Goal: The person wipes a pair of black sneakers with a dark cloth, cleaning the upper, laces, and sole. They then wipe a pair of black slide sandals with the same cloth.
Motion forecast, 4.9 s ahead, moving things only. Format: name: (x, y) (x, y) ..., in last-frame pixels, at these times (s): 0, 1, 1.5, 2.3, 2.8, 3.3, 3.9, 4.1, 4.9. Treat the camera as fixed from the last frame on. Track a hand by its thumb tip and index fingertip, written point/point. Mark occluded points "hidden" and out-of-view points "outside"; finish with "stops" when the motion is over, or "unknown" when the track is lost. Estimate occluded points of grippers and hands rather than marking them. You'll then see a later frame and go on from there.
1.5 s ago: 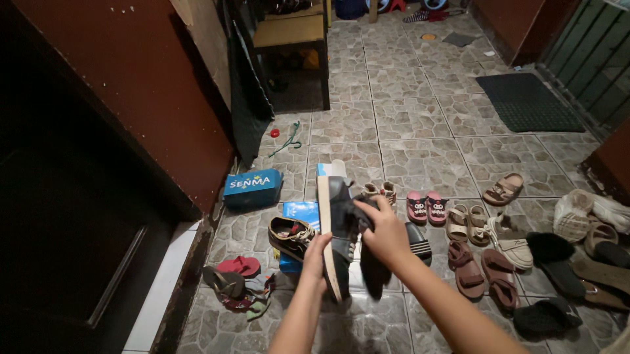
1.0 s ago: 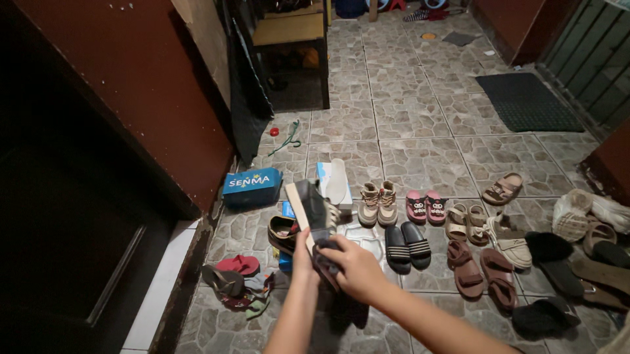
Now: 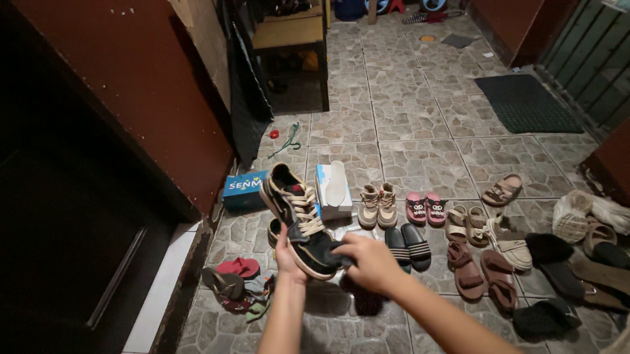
black sneaker with cream laces: (298, 220) (308, 221) (314, 223) (309, 223) stops
dark cloth: (359, 281) (345, 243) (349, 246) (356, 265) (354, 289) (360, 302) (346, 245) (360, 284) (382, 284)
left hand: (282, 223)/(306, 217) (290, 225)/(314, 218) (299, 225)/(323, 220) (294, 225)/(317, 218) (299, 225)/(321, 221) (302, 225)/(323, 223) (290, 222)/(313, 214) stops
right hand: (345, 265)/(336, 253) (350, 252)/(336, 234) (354, 257)/(342, 247) (349, 260)/(336, 243) (343, 261)/(329, 245) (342, 264)/(331, 250) (353, 255)/(331, 236) (353, 261)/(334, 245) (371, 268)/(359, 257)

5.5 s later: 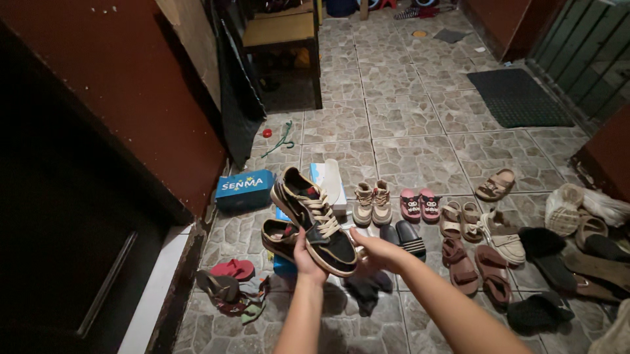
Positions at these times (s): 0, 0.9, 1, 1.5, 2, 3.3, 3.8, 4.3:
black sneaker with cream laces: (315, 222) (318, 206) (314, 205) (306, 206) (310, 212) stops
black sneaker with cream laces: (282, 239) (306, 247) (305, 245) (308, 238) (307, 236) (308, 240) stops
left hand: (301, 228)/(321, 220) (287, 234)/(279, 228) (285, 238)/(278, 231) (301, 233)/(291, 220) (299, 230)/(291, 218) (305, 229)/(296, 216) (306, 228)/(296, 214) (308, 225)/(295, 211)
right hand: (354, 230)/(347, 251) (347, 219)/(345, 215) (343, 216)/(341, 212) (334, 213)/(331, 210) (330, 221)/(333, 220) (334, 219)/(344, 216) (336, 221)/(349, 219) (339, 219)/(352, 219)

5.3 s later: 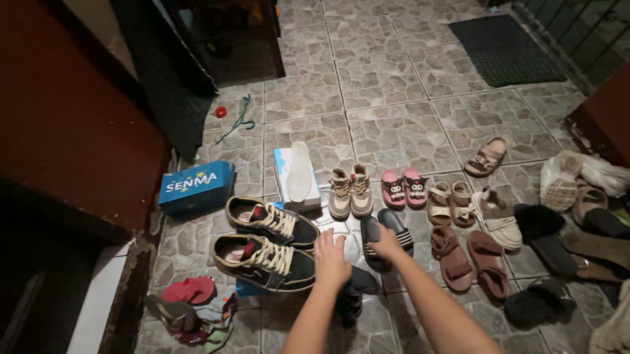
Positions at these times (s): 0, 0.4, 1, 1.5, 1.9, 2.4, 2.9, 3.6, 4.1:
dark cloth: (354, 294) (354, 294) (354, 294) (354, 294) (354, 294) (339, 288) (369, 236) (355, 249) (332, 260)
black slide sandal with white stripes: (373, 243) (375, 243) (374, 244) (345, 238) (337, 239) (336, 236) (336, 224) (330, 226) (324, 227)
left hand: (346, 262)/(342, 238) (355, 262)/(355, 239) (356, 271)/(349, 248) (327, 229)/(349, 235) (322, 231)/(338, 236) (316, 227)/(339, 231) (330, 221)/(328, 209) (320, 225)/(323, 214) (318, 228)/(321, 215)
right hand: (364, 244)/(374, 217) (389, 257)/(387, 230) (377, 255)/(374, 243) (361, 238)/(356, 234) (363, 246)/(359, 238) (354, 287)/(354, 280) (367, 238)/(370, 223) (354, 233)/(358, 226) (330, 232)/(338, 227)

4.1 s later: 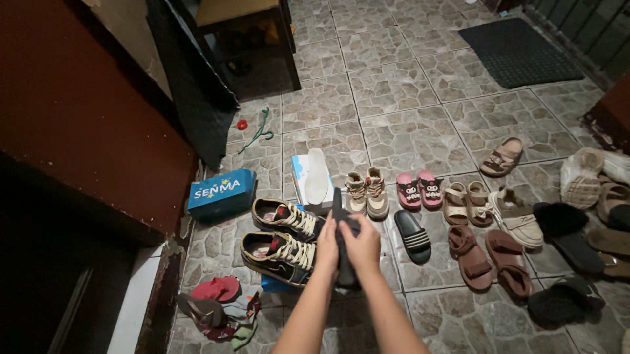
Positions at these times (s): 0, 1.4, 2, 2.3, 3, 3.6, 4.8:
dark cloth: (346, 251) (363, 239) (367, 241) (371, 242) (365, 241) (360, 244) (380, 230)
black slide sandal with white stripes: (338, 221) (343, 226) (336, 222) (335, 220) (340, 221) (341, 225) (351, 239)
left hand: (332, 221)/(335, 211) (333, 220)/(345, 222) (322, 219)/(339, 218) (319, 218)/(337, 215) (326, 219)/(344, 217) (325, 218)/(340, 214) (336, 233)/(347, 230)
right hand: (343, 223)/(351, 219) (360, 219)/(369, 218) (363, 225)/(371, 222) (373, 215)/(374, 212) (367, 215)/(373, 210) (352, 222)/(354, 214) (375, 202)/(373, 196)

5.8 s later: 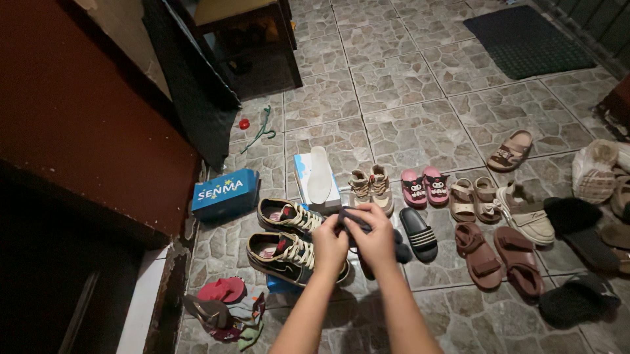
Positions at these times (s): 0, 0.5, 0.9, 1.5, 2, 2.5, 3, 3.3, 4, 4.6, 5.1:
black sneaker with cream laces: (293, 217) (293, 217) (293, 217) (293, 217) (293, 217) (293, 217) (293, 217) (293, 217) (286, 225) (318, 228) (387, 245)
black sneaker with cream laces: (289, 257) (289, 257) (289, 257) (289, 257) (289, 257) (289, 257) (289, 257) (289, 257) (287, 269) (306, 270) (367, 273)
dark cloth: (368, 234) (391, 250) (390, 232) (363, 249) (389, 222) (375, 259) (371, 254) (365, 278) (354, 276) (364, 284) (413, 311)
black slide sandal with white stripes: (352, 233) (351, 217) (362, 219) (360, 214) (364, 216) (358, 217) (332, 220) (323, 221) (288, 238) (308, 233) (364, 237)
left hand: (344, 227)/(346, 216) (328, 223)/(321, 220) (351, 258)/(353, 218) (347, 241)/(350, 213) (347, 250)/(354, 214) (349, 250)/(348, 220) (330, 237)/(324, 223) (320, 239)/(314, 224) (273, 244)/(269, 246) (295, 239)/(293, 249) (351, 239)/(347, 244)
right hand: (351, 222)/(353, 212) (391, 209)/(395, 202) (387, 208)/(398, 193) (358, 220)/(357, 206) (381, 191)/(388, 184) (384, 206)/(386, 198) (363, 226)/(370, 214) (346, 243)/(359, 226) (333, 237)/(330, 247) (353, 252)/(352, 257) (406, 271)/(403, 270)

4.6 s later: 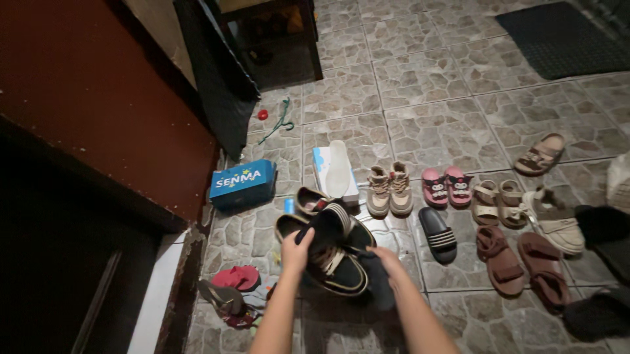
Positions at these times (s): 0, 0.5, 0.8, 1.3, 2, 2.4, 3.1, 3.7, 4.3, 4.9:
black sneaker with cream laces: (340, 220) (405, 243) (403, 245) (400, 247) (400, 259) stops
black sneaker with cream laces: (326, 261) (383, 269) (376, 269) (374, 270) (375, 274) (375, 274) hidden hidden hidden hidden
dark cloth: (378, 280) (426, 310) (422, 308) (423, 306) (414, 225) (398, 256) (355, 259) (346, 263) stops
black slide sandal with white stripes: (326, 225) (381, 233) (373, 242) (375, 247) (378, 233) (367, 244) (349, 239) (342, 234) stops
left hand: (313, 230)/(309, 239) (368, 234)/(363, 238) (363, 239)/(359, 240) (366, 244)/(360, 244) (365, 249)/(363, 234) (362, 264)/(356, 243) (337, 258)/(341, 241) (329, 249)/(337, 238) stops
right hand: (368, 247)/(366, 253) (421, 270)/(418, 269) (420, 268)/(418, 275) (418, 259)/(419, 272) (408, 221)/(413, 205) (397, 243)/(396, 231) (353, 277)/(351, 249) (356, 279)/(345, 254) (356, 266)/(346, 242) (354, 262)/(343, 243)

